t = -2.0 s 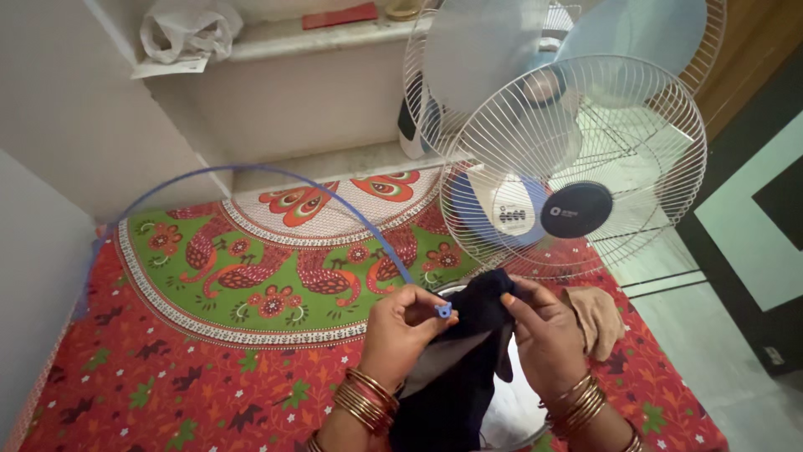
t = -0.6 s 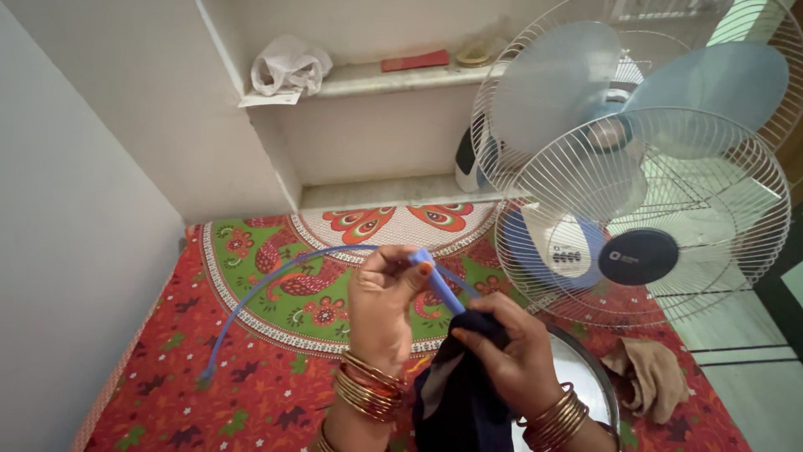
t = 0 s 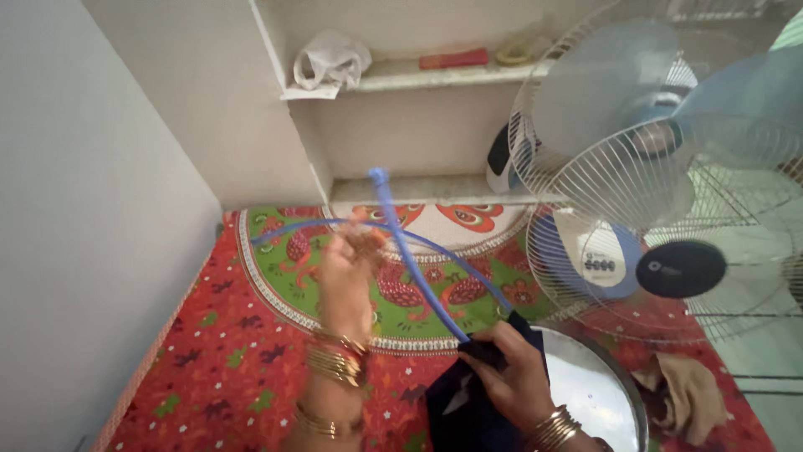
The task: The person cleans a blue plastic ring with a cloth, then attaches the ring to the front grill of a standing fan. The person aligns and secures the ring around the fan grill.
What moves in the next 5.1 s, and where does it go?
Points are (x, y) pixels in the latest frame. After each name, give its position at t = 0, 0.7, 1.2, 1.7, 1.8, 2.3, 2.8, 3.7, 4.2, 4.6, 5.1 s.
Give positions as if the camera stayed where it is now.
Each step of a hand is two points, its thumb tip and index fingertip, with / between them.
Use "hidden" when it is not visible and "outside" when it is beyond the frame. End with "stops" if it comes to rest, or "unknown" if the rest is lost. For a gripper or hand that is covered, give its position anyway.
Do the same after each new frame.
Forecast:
blue plastic ring: (445, 252) (343, 329) (334, 345) (291, 344) (299, 343) (322, 361) (333, 339) (311, 335) (287, 329) (192, 328) (158, 330)
dark navy cloth: (470, 402) (491, 369) (483, 366) (483, 367) (483, 368) (489, 376) (490, 378) (491, 373) (485, 373) (495, 368) (487, 377)
left hand: (374, 234)/(367, 217) (331, 314)/(338, 307) (198, 345)/(201, 334) (334, 346)/(343, 344) (330, 346)/(342, 344) (238, 336)/(250, 331) (363, 347)/(366, 361) (354, 340)/(357, 342) (335, 346)/(346, 353) (263, 343)/(275, 344) (352, 363)/(358, 366)
right hand: (464, 357)/(477, 341) (396, 355)/(393, 340) (405, 357)/(397, 340) (372, 372)/(367, 359) (373, 375)/(365, 358) (392, 389)/(385, 370) (383, 376)/(379, 362) (390, 375)/(383, 360) (384, 385)/(379, 369) (418, 388)/(412, 370) (400, 387)/(394, 372)

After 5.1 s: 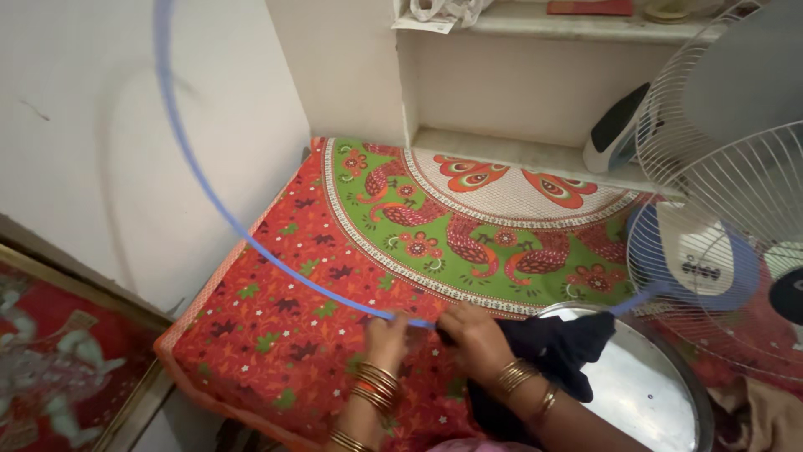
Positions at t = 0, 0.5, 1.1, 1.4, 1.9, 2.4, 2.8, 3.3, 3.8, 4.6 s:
blue plastic ring: (245, 236) (331, 162) (341, 112) (368, 120) (367, 99) (351, 99) (353, 86) (363, 121) (357, 123) (329, 104)
dark navy cloth: (542, 362) (544, 367) (545, 376) (545, 379) (525, 397) (564, 375) (549, 389) (539, 390) (544, 390) (560, 383)
left hand: (403, 312)/(408, 317) (392, 289)/(398, 302) (435, 307)/(439, 313) (437, 315)/(442, 324) (418, 298)/(423, 301) (398, 295)/(404, 300) (413, 295)/(420, 300) (433, 299)/(437, 304) (442, 296)/(446, 303) (426, 295)/(432, 300)
right hand: (449, 346)/(446, 330) (458, 352)/(458, 336) (483, 358)/(483, 341) (486, 363)/(480, 345) (530, 367)/(533, 346) (682, 366)/(690, 353) (596, 333)/(559, 327) (541, 367)/(535, 354) (557, 382)/(537, 358) (660, 364)/(618, 348)

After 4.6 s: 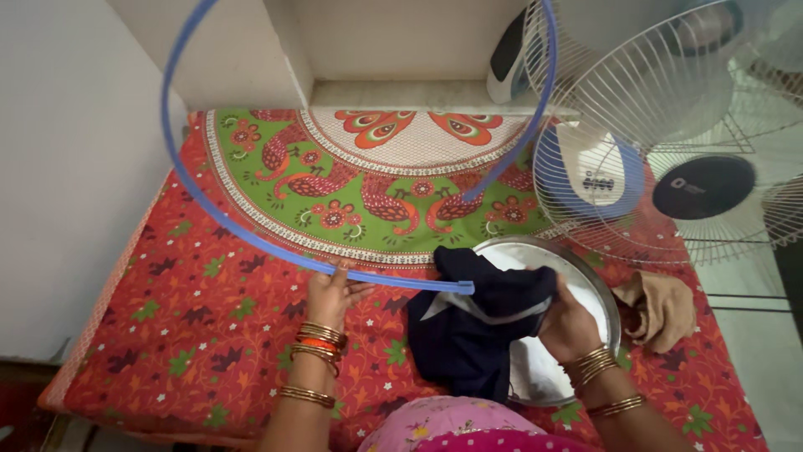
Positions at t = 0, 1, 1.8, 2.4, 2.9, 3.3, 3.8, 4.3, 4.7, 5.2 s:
blue plastic ring: (172, 63) (340, 8) (254, 153) (277, 174) (261, 158) (284, 144) (276, 142) (260, 148) (332, 122) (383, 40)
dark navy cloth: (470, 320) (459, 326) (461, 329) (476, 323) (466, 336) stops
beige cloth: (657, 309) (657, 309) (657, 309) (657, 309) (649, 297) (616, 266) (587, 302) (572, 251) (498, 310) (460, 254)
left hand: (344, 261)/(351, 265) (387, 285)/(391, 290) (392, 301)/(400, 303) (387, 297)/(393, 300) (404, 260)/(417, 259) (451, 255)/(463, 259) (463, 245)/(476, 251) (456, 254)/(466, 260) (452, 239)/(453, 243) (437, 290)/(441, 283)
right hand: (560, 274)/(526, 269) (475, 305)/(468, 296) (467, 301)/(464, 288) (557, 265)/(554, 253) (623, 299)/(646, 285) (649, 267)/(641, 272) (492, 239)/(493, 242) (585, 213)/(563, 223) (476, 263)/(464, 279) (438, 205)/(425, 224)

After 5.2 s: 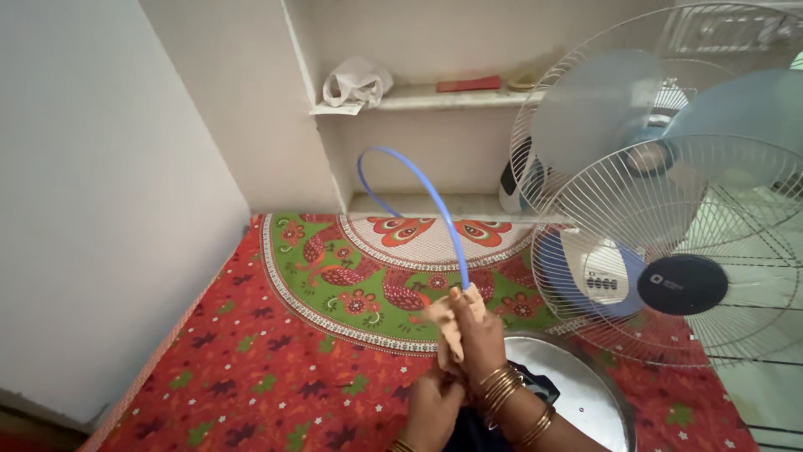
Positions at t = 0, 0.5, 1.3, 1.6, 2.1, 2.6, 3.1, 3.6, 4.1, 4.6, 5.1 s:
blue plastic ring: (412, 166) (429, 210) (416, 184) (438, 151) (425, 145) (422, 135) (393, 245) (385, 249) (380, 267) (365, 263) (378, 276)
beige cloth: (449, 324) (423, 345) (377, 264) (386, 222) (357, 213) (356, 197) (380, 201) (353, 219) (385, 208) (349, 218) (376, 220)
left hand: (458, 378)/(463, 370) (448, 383)/(440, 385) (365, 394)/(369, 391) (323, 393)/(332, 384) (377, 281)/(373, 265) (369, 278)/(375, 285) (328, 326)/(332, 325) (377, 261)/(390, 265) (346, 309)/(355, 317) (355, 287)/(359, 279) (363, 304)/(370, 314)
right hand: (455, 293)/(444, 311) (438, 302)/(424, 323) (412, 210)/(404, 223) (425, 172)/(416, 181) (399, 160)/(393, 169) (399, 147)/(390, 158) (426, 150)/(414, 157) (401, 163)/(391, 174) (434, 165)/(423, 184) (399, 167)/(387, 179) (420, 171)/(404, 180)

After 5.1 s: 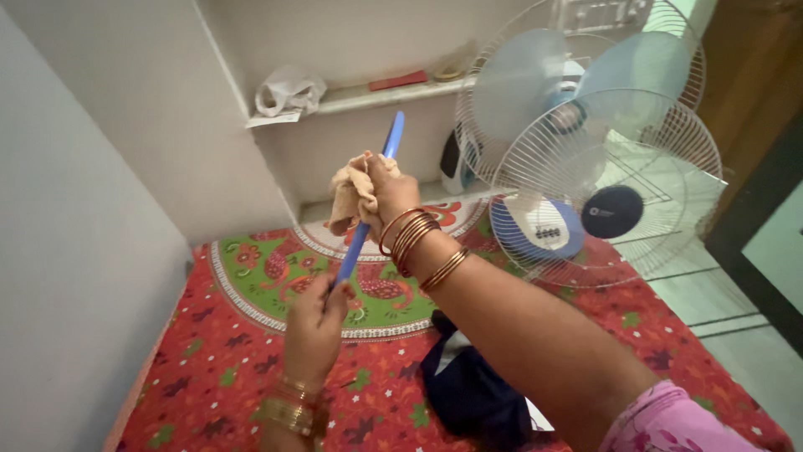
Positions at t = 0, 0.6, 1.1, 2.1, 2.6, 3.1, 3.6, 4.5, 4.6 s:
blue plastic ring: (351, 257) (352, 291) (367, 272) (332, 338) (349, 382) (334, 370) (328, 385) (313, 365) (314, 364)
beige cloth: (354, 191) (357, 196) (351, 219) (371, 226) (395, 196) (391, 221) (407, 202) (408, 233) (410, 235)
left hand: (343, 284)/(350, 293) (333, 340)/(330, 317) (371, 286)/(377, 294) (395, 261)/(403, 272) (402, 343)/(401, 344) (418, 272)/(421, 284) (414, 301)/(416, 317) (432, 267)/(435, 272) (437, 271)/(440, 273)
right hand: (372, 154)/(358, 166) (368, 158)/(357, 175) (354, 180)/(349, 198) (367, 186)/(364, 205) (397, 156)/(393, 173) (390, 186)/(387, 204) (416, 162)/(409, 176) (417, 201)/(413, 224) (419, 204)/(417, 224)

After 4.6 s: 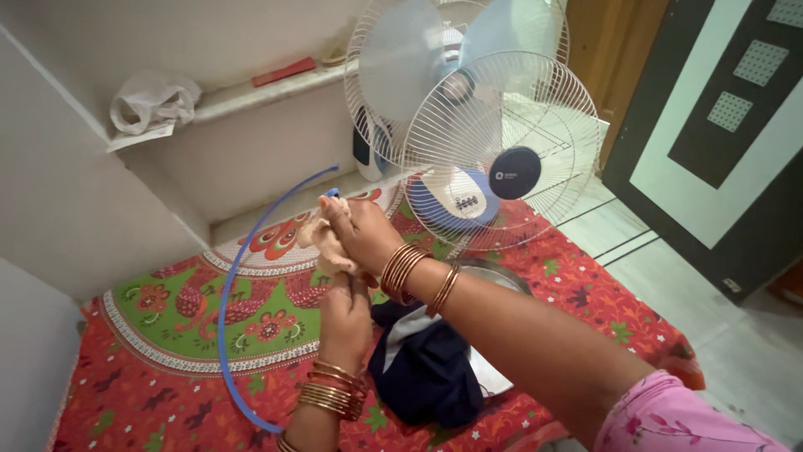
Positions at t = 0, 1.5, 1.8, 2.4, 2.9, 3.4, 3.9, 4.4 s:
blue plastic ring: (241, 404) (236, 399) (233, 388) (371, 402) (546, 327) (705, 313) outside (755, 298)
beige cloth: (324, 239) (320, 241) (337, 230) (378, 199) (454, 175) (606, 135) (575, 139) (576, 135)
left hand: (359, 270)/(365, 271) (332, 249)/(347, 266) (347, 261)/(358, 268) (326, 156)/(334, 135) (414, 116)/(419, 111) (356, 41)/(362, 40) (529, 105)/(515, 109) (422, 132)/(418, 156)
right hand: (326, 206)/(330, 226) (353, 214)/(333, 242) (371, 211)/(360, 204) (340, 175)/(348, 181) (430, 150)/(443, 160) (569, 99)/(576, 112) (543, 125)/(558, 130) (543, 123)/(555, 126)

